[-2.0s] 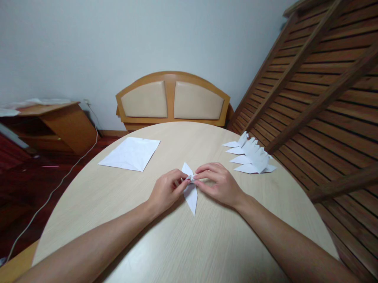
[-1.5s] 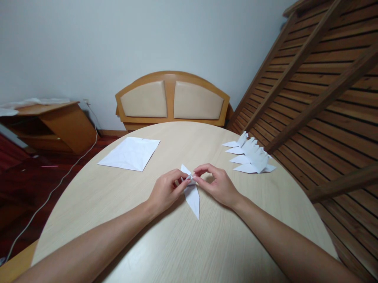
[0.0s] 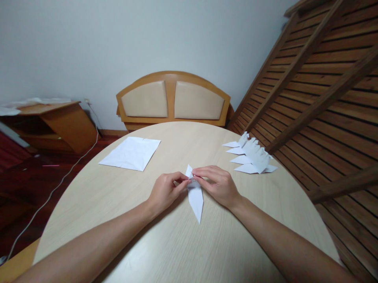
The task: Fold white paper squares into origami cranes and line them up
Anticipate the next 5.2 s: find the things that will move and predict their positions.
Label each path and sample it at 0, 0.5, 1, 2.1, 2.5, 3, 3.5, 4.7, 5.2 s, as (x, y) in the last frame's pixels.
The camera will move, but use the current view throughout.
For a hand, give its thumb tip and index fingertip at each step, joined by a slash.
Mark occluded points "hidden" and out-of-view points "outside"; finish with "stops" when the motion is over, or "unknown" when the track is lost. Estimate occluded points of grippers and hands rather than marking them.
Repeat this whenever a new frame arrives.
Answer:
white origami crane: (194, 191) (195, 190) (196, 190) (261, 186) (272, 183) (271, 179) (271, 178) (266, 175) (266, 175)
white paper square: (132, 153) (132, 153) (132, 153) (132, 153) (132, 153) (132, 153) (132, 153) (169, 172) (188, 189)
left hand: (190, 181)/(190, 183) (191, 182)/(192, 182) (191, 182)/(192, 183) (185, 186)/(187, 183) (185, 186)/(188, 184) (184, 186)/(187, 184) (184, 185)/(187, 184) (188, 189)/(192, 185) (180, 191)/(186, 173)
right hand: (195, 178)/(190, 176) (195, 178)/(195, 175) (194, 177)/(194, 168) (269, 174)/(268, 171) (280, 173)/(282, 167) (278, 169)/(282, 162) (273, 169)/(280, 161) (193, 173)/(190, 165) (191, 182)/(187, 174)

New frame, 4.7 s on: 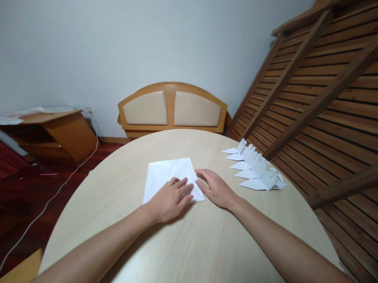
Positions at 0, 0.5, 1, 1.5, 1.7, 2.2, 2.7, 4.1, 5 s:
white paper square: (172, 179) (191, 196) (196, 200) (192, 194) (192, 192) (192, 189) (193, 183) (197, 169) (195, 184)
left hand: (193, 196)/(196, 191) (185, 198)/(189, 180) (188, 196)/(187, 178) (177, 185)/(178, 173) (169, 179)/(169, 168) (169, 181)/(173, 171) (176, 199)/(182, 183) (175, 167)/(172, 167) (170, 170)/(174, 175)
right hand: (196, 181)/(193, 173) (195, 188)/(190, 181) (193, 192)/(196, 172) (192, 200)/(189, 180) (193, 196)/(192, 177) (193, 195)/(190, 180) (196, 203)/(191, 194) (215, 166)/(214, 163) (212, 171)/(211, 166)

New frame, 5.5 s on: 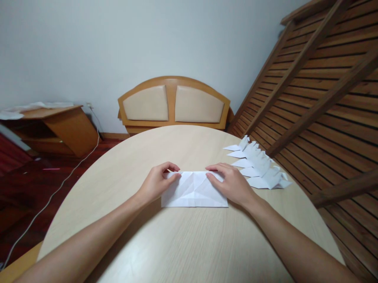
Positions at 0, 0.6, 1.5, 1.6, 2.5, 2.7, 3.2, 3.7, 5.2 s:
white paper square: (194, 189) (199, 202) (196, 193) (196, 192) (194, 186) (193, 187) (196, 194) (199, 199) (196, 182)
left hand: (180, 174)/(179, 172) (189, 182)/(189, 182) (192, 205)/(198, 183) (192, 206)/(195, 181) (181, 188)/(189, 177) (177, 185)/(190, 181) (186, 193)/(196, 191) (186, 197)/(199, 201) (184, 176)/(183, 174)
right hand: (207, 174)/(205, 172) (200, 179)/(199, 186) (197, 194)/(190, 178) (195, 204)/(189, 178) (202, 193)/(201, 177) (204, 185)/(203, 179) (208, 178)/(202, 180) (204, 184)/(204, 172) (204, 176)/(205, 172)

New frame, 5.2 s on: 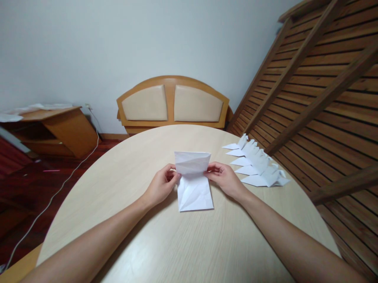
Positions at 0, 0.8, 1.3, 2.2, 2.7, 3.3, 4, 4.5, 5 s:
white paper square: (194, 181) (194, 190) (197, 202) (195, 186) (188, 188) (199, 189) (194, 177) (195, 174) (195, 172)
left hand: (183, 175)/(181, 173) (184, 177)/(185, 176) (192, 182)/(190, 183) (182, 171)/(184, 170) (180, 170)/(179, 170) (182, 171)/(183, 175) (178, 183)/(185, 180) (183, 189)/(190, 185) (185, 181)/(184, 191)
right hand: (202, 174)/(203, 170) (200, 176)/(200, 168) (194, 182)/(192, 182) (202, 172)/(199, 164) (202, 181)/(194, 178) (200, 177)/(198, 176) (217, 164)/(212, 162) (201, 186)/(192, 183) (198, 179)/(198, 184)

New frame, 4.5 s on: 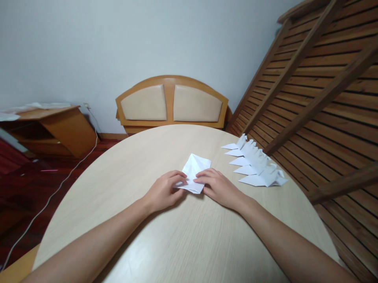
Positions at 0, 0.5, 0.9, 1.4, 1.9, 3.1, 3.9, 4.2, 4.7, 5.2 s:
white paper square: (194, 174) (195, 172) (194, 172) (194, 170) (195, 170) (195, 180) (192, 186) (190, 186) stops
left hand: (182, 189)/(189, 185) (184, 181)/(183, 192) (180, 182)/(182, 171) (185, 189)/(189, 176) (180, 183)/(185, 182) (181, 181)/(184, 172) (184, 188)/(188, 180) (182, 188)/(186, 173) (185, 190)/(190, 175) (190, 196)/(189, 174)
right hand: (200, 186)/(192, 183) (197, 179)/(198, 184) (198, 179)/(191, 177) (197, 188)/(191, 175) (199, 180)/(194, 179) (200, 175)/(204, 158) (202, 186)/(189, 178) (199, 191)/(185, 183) unknown

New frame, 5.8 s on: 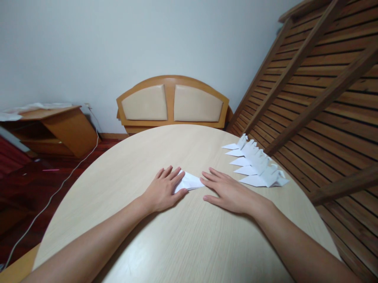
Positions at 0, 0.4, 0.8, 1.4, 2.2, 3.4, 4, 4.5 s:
white paper square: (187, 182) (191, 190) (191, 191) (187, 187) (185, 182) (190, 179) (196, 183) (193, 188)
left hand: (187, 190)/(186, 173) (189, 204)/(191, 178) (191, 207)/(192, 176) (187, 199)/(186, 173) (183, 190)/(184, 174) (183, 176)/(179, 162) (186, 191)/(196, 174) (190, 194)/(196, 190)
right hand: (204, 199)/(198, 180) (203, 186)/(195, 181) (201, 193)/(189, 177) (203, 193)/(194, 185) (195, 194)/(191, 185) (202, 174)/(196, 171) (204, 173)/(199, 167) (194, 185)/(191, 174)

